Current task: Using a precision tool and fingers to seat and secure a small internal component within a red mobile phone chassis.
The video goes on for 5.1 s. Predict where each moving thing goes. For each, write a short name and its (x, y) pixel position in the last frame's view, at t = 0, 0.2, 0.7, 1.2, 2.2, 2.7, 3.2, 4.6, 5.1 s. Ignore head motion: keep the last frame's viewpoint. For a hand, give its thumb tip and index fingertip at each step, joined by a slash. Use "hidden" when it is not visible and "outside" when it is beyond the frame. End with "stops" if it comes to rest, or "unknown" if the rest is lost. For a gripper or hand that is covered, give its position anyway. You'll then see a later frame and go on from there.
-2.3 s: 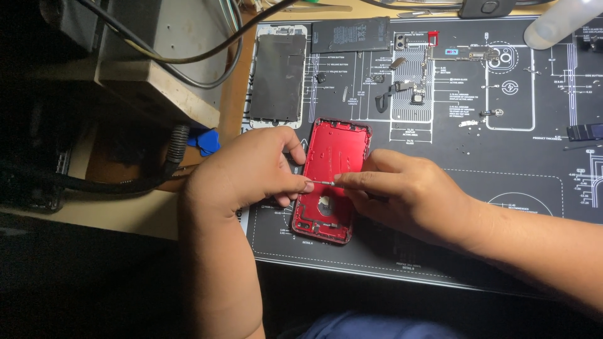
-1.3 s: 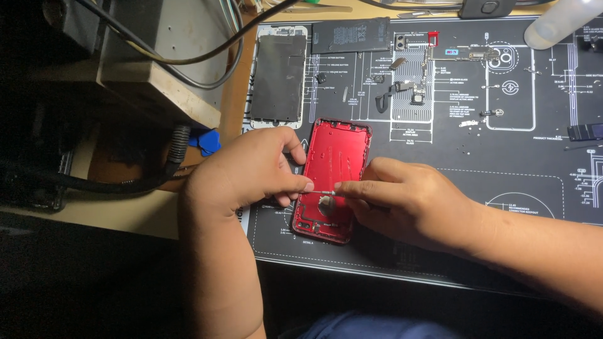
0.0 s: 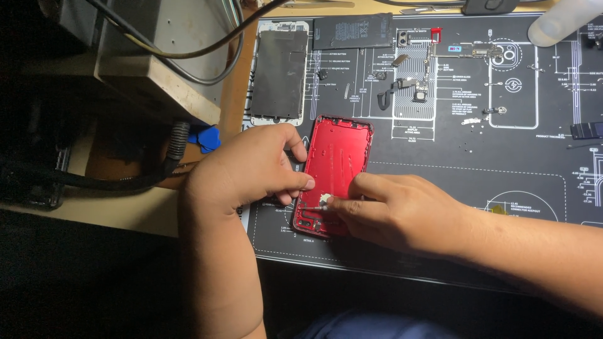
right hand: (350, 218)/(337, 207) (351, 218)/(337, 207) (348, 218)/(339, 208) (345, 223)/(343, 216) (341, 227)/(334, 214) (345, 229)/(330, 212) (339, 231)/(319, 209) (341, 225)/(323, 207) (341, 227)/(325, 211)

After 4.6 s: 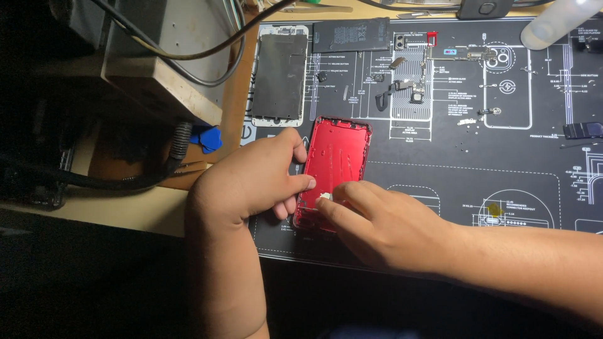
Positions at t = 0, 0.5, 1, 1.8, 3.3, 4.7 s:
red phone chassis: (332, 177) (332, 176) (331, 177) (331, 177) (366, 197) (369, 199)
silver precision screwdriver: (334, 215) (333, 216) (333, 214) (386, 174) (389, 147) (380, 169)
left hand: (311, 182)/(302, 165) (311, 183)/(303, 166) (311, 183)/(303, 166) (307, 180)/(298, 162) (326, 191)/(348, 178) (327, 192)/(349, 175)
right hand: (340, 223)/(322, 205) (340, 224)/(325, 209) (341, 224)/(323, 208) (374, 205)/(388, 191) (375, 176)/(409, 170) (376, 169)/(412, 177)

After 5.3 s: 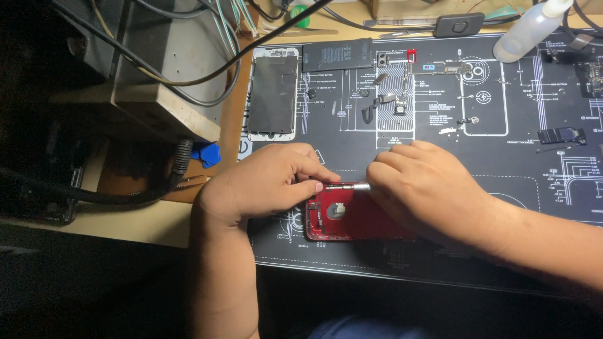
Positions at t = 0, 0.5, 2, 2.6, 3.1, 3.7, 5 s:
red phone chassis: (362, 211) (367, 215) (375, 216) (369, 217) stops
silver precision screwdriver: (360, 186) (361, 192) (527, 76) (554, 64) (532, 72) (544, 64) (466, 127)
left hand: (322, 187)/(340, 181) (319, 211)/(333, 182) (368, 178)/(361, 164) (443, 98)/(432, 94) (452, 99)/(445, 95) (460, 94)/(452, 89) (416, 139)/(409, 135)
right hand: (370, 181)/(390, 187) (381, 184)/(396, 194) (513, 98)/(577, 109) (543, 80)/(551, 101) (512, 84)/(513, 86) (518, 76)/(525, 91) (427, 145)/(453, 161)

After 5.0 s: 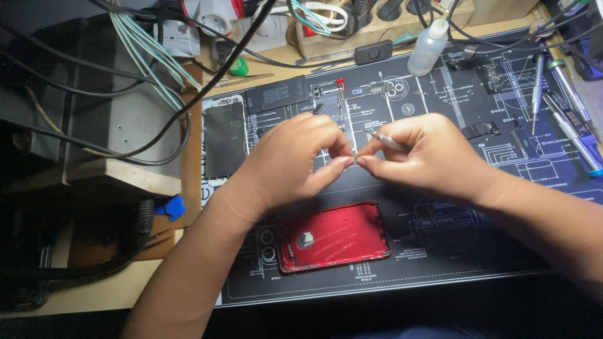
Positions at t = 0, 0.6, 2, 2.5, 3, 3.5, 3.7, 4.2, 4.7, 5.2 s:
silver precision screwdriver: (390, 142) (391, 148) (377, 164) (370, 195) (369, 192) (366, 190) (365, 194) (366, 195) (352, 189) (347, 190)
tiny metal bracket: (355, 159) (350, 171) (342, 183) (322, 203) (320, 201) (326, 201) (328, 201) hidden hidden hidden
left hand: (348, 162)/(342, 159) (344, 172)/(334, 168) (335, 184)/(329, 176) (312, 200)/(308, 208) (311, 198)/(308, 208) (317, 199)/(317, 206) (322, 200)/(319, 205) (319, 206)/(321, 209) (321, 204)/(322, 207) (314, 197)/(317, 197)
right hand: (362, 163)/(387, 173) (359, 181)/(351, 170) (352, 186)/(353, 189) (356, 211)/(354, 199) (376, 198)/(363, 199) (370, 197)/(362, 198) (374, 200)/(368, 198) (374, 199)/(364, 199) (342, 202)/(353, 201) (344, 201)/(355, 199)

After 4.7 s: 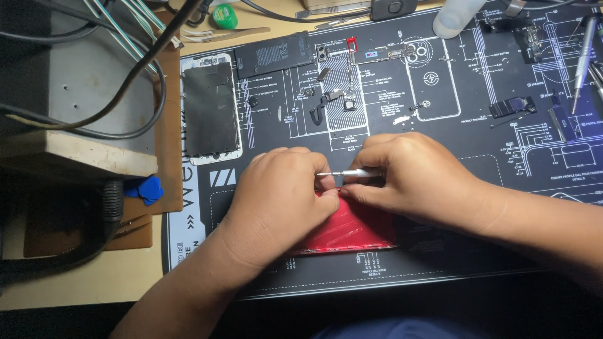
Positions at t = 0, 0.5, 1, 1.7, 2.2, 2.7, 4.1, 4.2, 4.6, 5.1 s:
silver precision screwdriver: (361, 173) (355, 175) (355, 176) (403, 132) (479, 95) (489, 105) (393, 159) (393, 160) (388, 156) (387, 159)
left hand: (326, 191)/(327, 194) (318, 183)/(322, 183) (326, 183)/(328, 190) (325, 183)/(321, 190) (325, 174)/(318, 182) (325, 178)/(320, 185) (326, 180)/(329, 182) stops
right hand: (349, 189)/(362, 187) (351, 187)/(365, 186) (350, 187)/(366, 185) (388, 146)/(392, 145) (468, 98)/(468, 95) (482, 107)/(490, 110) (405, 159)/(373, 158) (406, 160)/(374, 161) (391, 168)/(372, 159) (388, 165)/(384, 161)

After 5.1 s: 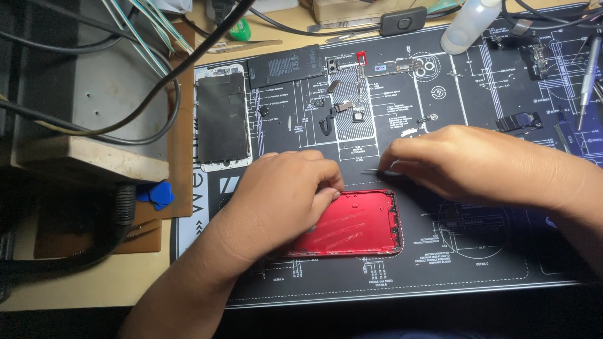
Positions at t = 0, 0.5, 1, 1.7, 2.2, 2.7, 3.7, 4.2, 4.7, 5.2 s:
red phone chassis: (339, 224) (338, 225) (339, 225) (329, 217) (322, 211) stops
silver precision screwdriver: (396, 170) (397, 170) (398, 170) (396, 164) (353, 196) (349, 195) stops
left hand: (334, 188)/(335, 193) (334, 189)/(333, 193) (334, 188)/(334, 195) (316, 181)/(315, 188) (300, 182)/(301, 188) stops
right hand: (396, 176)/(392, 172) (396, 175)/(399, 175) (398, 175)/(401, 176) (397, 174)/(386, 165) (365, 209)/(348, 185) (358, 207)/(341, 185) (357, 211)/(335, 189) (360, 212)/(344, 186) (353, 206)/(333, 186) (351, 209)/(332, 187)

